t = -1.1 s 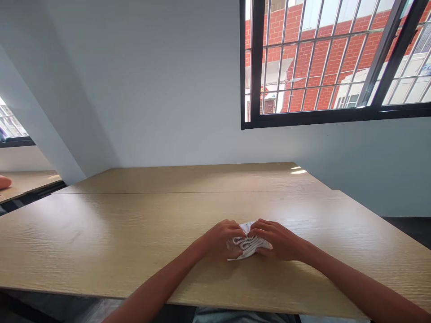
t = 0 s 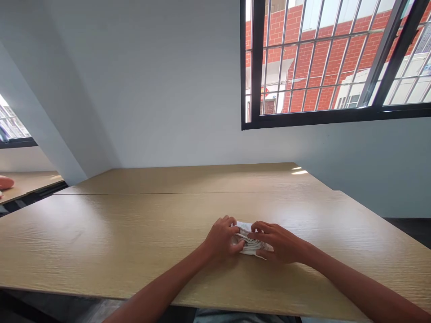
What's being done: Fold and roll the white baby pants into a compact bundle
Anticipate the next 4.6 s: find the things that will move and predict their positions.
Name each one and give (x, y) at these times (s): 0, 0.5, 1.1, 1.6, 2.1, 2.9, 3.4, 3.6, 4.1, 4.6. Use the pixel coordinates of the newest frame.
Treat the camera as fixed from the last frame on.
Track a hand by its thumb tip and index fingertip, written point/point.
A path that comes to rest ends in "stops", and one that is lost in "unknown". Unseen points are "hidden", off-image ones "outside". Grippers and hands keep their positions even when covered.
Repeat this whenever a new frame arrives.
white patterned baby pants: (249, 240) (247, 241) (247, 243) (252, 252) (251, 239) (251, 222) (263, 257) (248, 243) (254, 245) (255, 245)
left hand: (242, 242)/(239, 237) (240, 244)/(238, 245) (246, 246)/(238, 246) (242, 249)/(240, 248) (225, 226)/(227, 226) (221, 217)/(224, 216) (191, 224)/(197, 207) (216, 179)/(213, 180) (243, 242)/(247, 231) (256, 260)/(264, 250)
right hand: (261, 251)/(247, 239) (258, 250)/(247, 245) (260, 251)/(247, 247) (262, 260)/(258, 246) (267, 220)/(268, 222) (279, 209)/(269, 210) unknown

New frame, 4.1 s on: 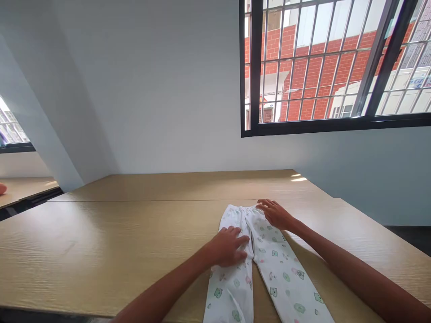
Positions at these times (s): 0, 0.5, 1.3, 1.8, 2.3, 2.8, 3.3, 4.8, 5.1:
white patterned baby pants: (256, 256) (256, 256) (239, 236) (239, 236) (239, 236) (239, 236) (238, 237) (239, 226) (239, 228)
left hand: (245, 253)/(248, 240) (259, 272)/(266, 261) (223, 228)/(225, 231) (222, 229)/(225, 223) (221, 223)/(224, 228) (220, 224)/(221, 229) (224, 232)/(221, 231) (215, 226)/(203, 224) (214, 218)/(210, 221)
right hand: (266, 213)/(255, 210) (254, 222)/(244, 220) (265, 222)/(262, 224) (266, 222)/(263, 223) (267, 221)/(264, 222) (267, 220)/(265, 221) (266, 215)/(268, 219) (270, 198)/(266, 199) (268, 207)/(267, 204)

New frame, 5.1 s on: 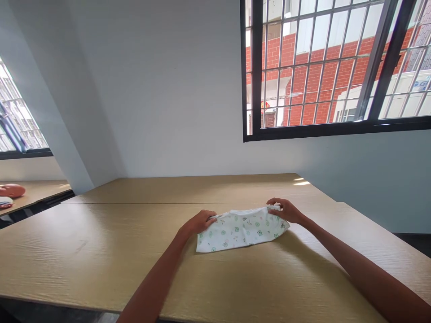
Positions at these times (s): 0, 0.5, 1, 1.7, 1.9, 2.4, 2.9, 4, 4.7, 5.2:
white patterned baby pants: (241, 230) (243, 232) (243, 232) (243, 215) (244, 201) (239, 193) (241, 214) (245, 238) (254, 254) (259, 261)
left hand: (217, 220)/(213, 223) (214, 227)/(212, 227) (213, 228)/(210, 229) (212, 206)/(205, 213) (206, 191)/(199, 198) (200, 184)/(191, 189) (203, 205)/(200, 202) (248, 243)/(241, 223) (247, 248)/(245, 230) unknown
right hand: (270, 210)/(269, 207) (270, 212)/(271, 211) (270, 212)/(271, 212) (276, 200)/(278, 201) (281, 182)/(283, 184) (279, 174)/(282, 176) (278, 196)/(284, 194) (259, 247)/(250, 237) (267, 272)/(274, 277) (260, 254)/(253, 240)

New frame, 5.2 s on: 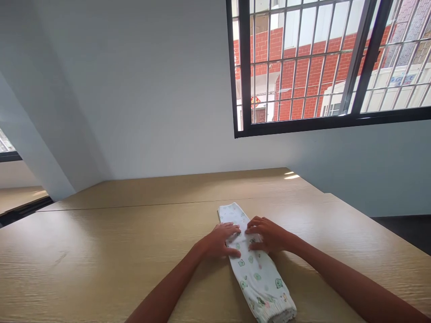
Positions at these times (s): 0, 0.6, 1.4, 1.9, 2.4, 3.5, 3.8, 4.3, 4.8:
right hand: (252, 250)/(245, 236) (255, 246)/(248, 239) (254, 244)/(247, 243) (251, 240)/(251, 244) (252, 245)/(250, 240) (257, 254)/(249, 237) (260, 256)/(244, 229) (262, 266)/(242, 232) (260, 263)/(243, 235)

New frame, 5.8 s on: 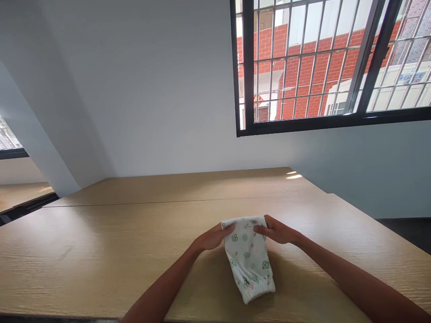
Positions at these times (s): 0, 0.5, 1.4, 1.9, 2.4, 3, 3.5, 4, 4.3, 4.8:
white patterned baby pants: (248, 256) (242, 243) (242, 244) (242, 249) (243, 244) (240, 248) (242, 250) (240, 248) (239, 247) (242, 243)
left hand: (235, 225)/(241, 232) (229, 211)/(239, 222) (235, 253)/(239, 227) (235, 250)/(232, 241) (234, 226)/(232, 231) (240, 260)/(240, 244) (236, 243)/(242, 235) (236, 245)/(237, 244) (233, 240)/(232, 242) (234, 240)/(229, 241)
right hand: (253, 230)/(255, 240) (254, 212)/(253, 218) (250, 251)/(245, 229) (251, 248)/(248, 237) (252, 223)/(249, 223) (249, 252)/(244, 248) (248, 251)/(244, 248) (245, 259)/(248, 261) (244, 253)/(242, 251) (250, 237)/(250, 241)

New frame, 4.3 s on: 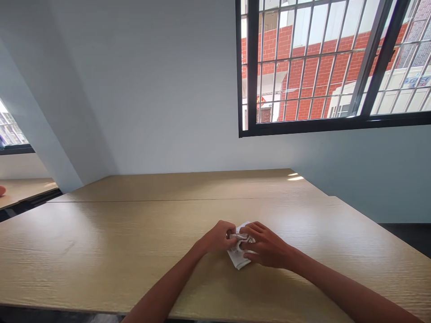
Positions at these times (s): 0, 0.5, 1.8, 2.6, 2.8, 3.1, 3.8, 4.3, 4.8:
white patterned baby pants: (240, 247) (244, 242) (254, 252) (247, 251) (248, 250) (248, 250) (245, 245) (246, 235) (246, 240)
left hand: (234, 240)/(232, 241) (235, 239)/(230, 240) outside/(276, 322) (218, 239)/(213, 241) (220, 249)/(220, 236) (219, 244)/(216, 240) (220, 227)/(212, 233) (209, 239)/(211, 235) (211, 224)/(213, 221)
right hand: (245, 253)/(243, 251) (251, 237)/(251, 241) unknown

